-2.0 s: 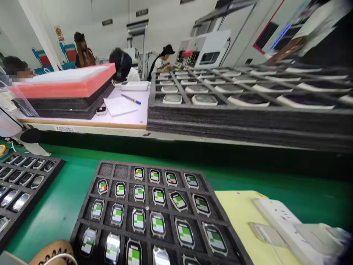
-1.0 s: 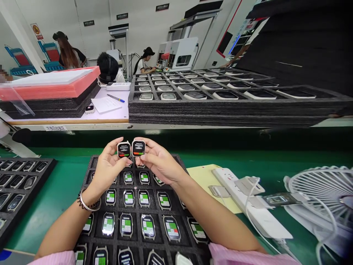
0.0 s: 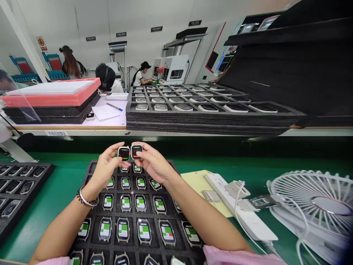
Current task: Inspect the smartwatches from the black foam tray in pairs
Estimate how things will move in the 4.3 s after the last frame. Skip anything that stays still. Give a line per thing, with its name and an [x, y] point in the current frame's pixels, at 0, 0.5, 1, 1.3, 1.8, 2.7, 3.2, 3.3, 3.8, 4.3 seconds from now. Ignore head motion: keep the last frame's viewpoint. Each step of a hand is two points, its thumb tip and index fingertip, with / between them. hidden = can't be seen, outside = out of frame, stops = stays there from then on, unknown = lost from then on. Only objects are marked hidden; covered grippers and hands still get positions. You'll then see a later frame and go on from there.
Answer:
silver smartwatch body: [124, 153] [121, 107] [122, 65] [123, 52] [128, 124] [121, 161] [123, 166] [123, 168] stops
silver smartwatch body: [137, 152] [140, 103] [146, 60] [150, 45] [146, 122] [134, 159] [137, 165] [138, 165] stops
left hand: [125, 158]/[124, 144] [126, 116]/[119, 93] [134, 81]/[121, 41] [139, 64]/[122, 22] [139, 132]/[127, 107] [125, 162]/[122, 152] [126, 168]/[122, 157] [125, 169]/[122, 160] [120, 169]/[119, 163] [122, 169]/[122, 163]
right hand: [136, 153]/[133, 146] [142, 95]/[138, 93] [146, 78]/[141, 45] [150, 62]/[145, 27] [148, 132]/[141, 109] [132, 161]/[129, 152] [136, 169]/[133, 159] [137, 168]/[134, 160] [134, 168]/[133, 163] [135, 170]/[134, 160]

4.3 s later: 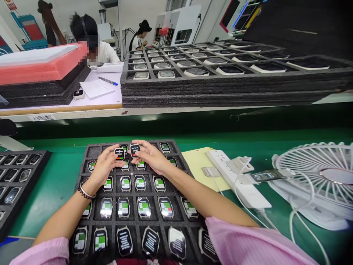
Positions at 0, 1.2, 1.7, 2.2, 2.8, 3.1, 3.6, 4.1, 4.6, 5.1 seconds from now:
silver smartwatch body: [119, 154] [120, 154] [94, 151] [34, 143] [90, 153] [90, 153] [92, 154] stops
silver smartwatch body: [135, 150] [136, 152] [145, 146] [168, 132] [120, 153] [115, 152] [106, 153] hidden hidden hidden
silver smartwatch body: [125, 149] [125, 149] [125, 149] [125, 149] hidden hidden hidden [123, 151] [117, 142] [118, 150]
silver smartwatch body: [136, 150] [136, 150] [136, 150] [136, 150] hidden hidden hidden [136, 149] [135, 140] [132, 150]

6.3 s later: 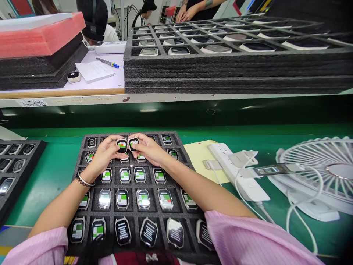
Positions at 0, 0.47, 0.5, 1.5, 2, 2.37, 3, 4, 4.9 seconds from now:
silver smartwatch body: [122, 146] [120, 145] [120, 145] [124, 150] [119, 172] [110, 219] [115, 138] [110, 147] hidden
silver smartwatch body: [134, 144] [132, 145] [132, 145] [132, 142] [143, 167] [143, 154] [144, 139] [157, 142] hidden
left hand: [122, 146]/[122, 139] [122, 145]/[120, 139] [122, 145]/[120, 139] [131, 163]/[126, 139] unknown
right hand: [130, 147]/[129, 140] [131, 148]/[129, 138] [130, 148]/[129, 138] [132, 149]/[128, 138] [146, 186]/[141, 147] unknown

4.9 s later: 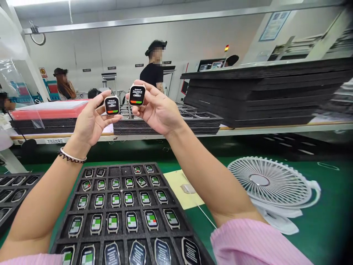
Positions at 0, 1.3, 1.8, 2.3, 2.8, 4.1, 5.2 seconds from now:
silver smartwatch body: [112, 105] [117, 170] [117, 174] [118, 177] [118, 178] [114, 151] [118, 126]
silver smartwatch body: [137, 95] [129, 168] [127, 172] [129, 174] [128, 174] [125, 150] [133, 124]
left hand: [104, 94]/[110, 92] [123, 175]/[118, 163] [120, 179]/[116, 167] [119, 179]/[118, 170] [118, 179]/[118, 171] [118, 158]/[114, 142] [126, 133]/[118, 113]
right hand: [139, 87]/[133, 80] [129, 170]/[127, 162] [128, 179]/[125, 167] [126, 177]/[125, 169] [126, 180]/[125, 170] [126, 145]/[122, 144] [133, 133]/[130, 116]

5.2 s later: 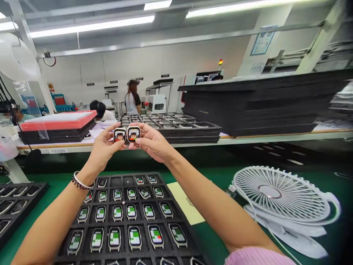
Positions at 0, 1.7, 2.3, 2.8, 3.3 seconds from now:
silver smartwatch body: [120, 135] [118, 183] [114, 178] [111, 174] [117, 177]
silver smartwatch body: [134, 134] [127, 180] [127, 176] stops
left hand: [127, 142]/[120, 123] [121, 185]/[119, 179] unknown
right hand: [134, 142]/[131, 127] [127, 184]/[126, 177] unknown

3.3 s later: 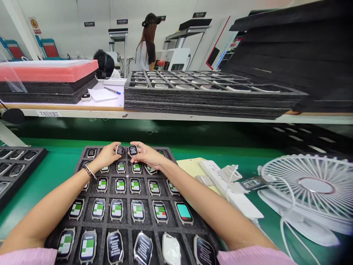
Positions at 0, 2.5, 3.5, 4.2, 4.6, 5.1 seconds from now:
silver smartwatch body: [147, 154] [147, 154] [136, 145] [115, 157] [121, 164] [124, 166]
silver smartwatch body: [161, 153] [161, 153] [162, 152] [133, 158] [137, 162] [138, 162]
left hand: [122, 156]/[123, 145] [155, 136]/[153, 129] [135, 153]/[136, 145] [124, 167]/[117, 152] [126, 168]/[122, 158] [124, 164]/[124, 158]
right hand: [133, 157]/[129, 145] [166, 156]/[158, 151] [159, 156]/[158, 151] [133, 168]/[131, 149] [134, 166]/[132, 156] [135, 160]/[134, 155]

